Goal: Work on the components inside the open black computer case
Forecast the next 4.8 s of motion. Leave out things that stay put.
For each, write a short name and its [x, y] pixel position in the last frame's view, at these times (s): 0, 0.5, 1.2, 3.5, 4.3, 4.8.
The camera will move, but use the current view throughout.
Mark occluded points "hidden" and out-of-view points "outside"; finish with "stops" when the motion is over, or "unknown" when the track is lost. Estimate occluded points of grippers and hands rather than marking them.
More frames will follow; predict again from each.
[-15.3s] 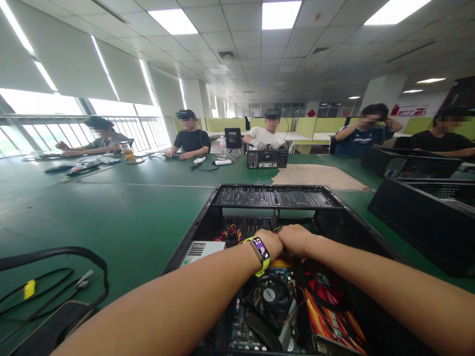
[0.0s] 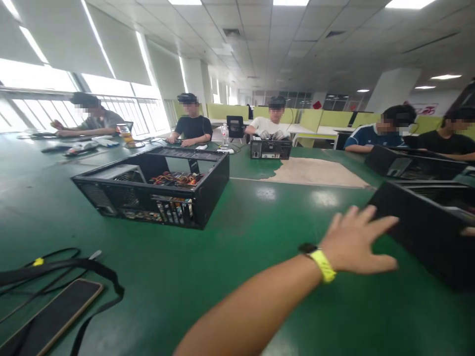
black computer case with yellow-labelled power supply: hidden hidden [467, 229] [467, 229] [456, 250] [448, 264]
black computer case with orange wires and grey power supply: [156, 186] [161, 188] [299, 267] [198, 206] [142, 180] [142, 180]

